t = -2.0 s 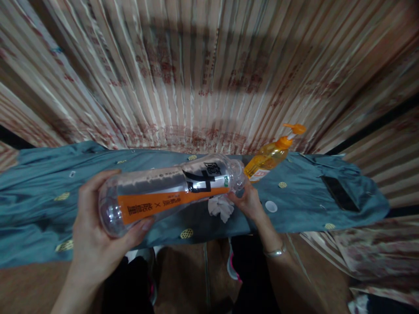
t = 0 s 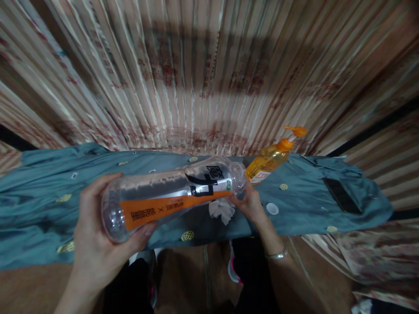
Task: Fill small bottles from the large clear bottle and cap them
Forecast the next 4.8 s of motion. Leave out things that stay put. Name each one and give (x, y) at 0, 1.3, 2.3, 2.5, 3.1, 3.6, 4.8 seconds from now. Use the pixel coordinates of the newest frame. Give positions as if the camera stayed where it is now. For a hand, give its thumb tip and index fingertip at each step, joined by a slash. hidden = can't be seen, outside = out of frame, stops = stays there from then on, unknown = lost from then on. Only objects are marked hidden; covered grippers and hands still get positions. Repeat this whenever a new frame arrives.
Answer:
left hand: (153, 218)/(117, 174) (152, 219)/(116, 173) (152, 225)/(116, 174) (155, 224)/(121, 175) (157, 228)/(121, 182) (156, 228)/(122, 181) (159, 225)/(121, 180)

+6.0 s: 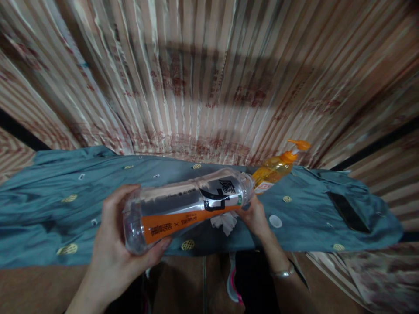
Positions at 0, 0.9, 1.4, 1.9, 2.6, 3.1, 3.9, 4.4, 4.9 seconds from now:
left hand: (166, 230)/(138, 185) (167, 234)/(142, 189) (167, 234)/(139, 193) (165, 232)/(140, 193) (165, 235)/(138, 192) (166, 234)/(136, 192) (167, 238)/(138, 192) (167, 238)/(136, 192) (171, 238)/(138, 188)

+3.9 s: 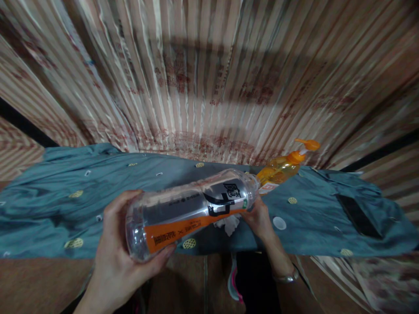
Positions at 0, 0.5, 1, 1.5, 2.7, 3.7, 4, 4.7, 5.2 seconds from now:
left hand: (168, 238)/(139, 191) (168, 238)/(138, 191) (172, 239)/(139, 187) (170, 240)/(137, 188) (165, 241)/(134, 190) (165, 241)/(132, 189) (168, 239)/(135, 187) (167, 242)/(132, 189) (165, 242)/(130, 189)

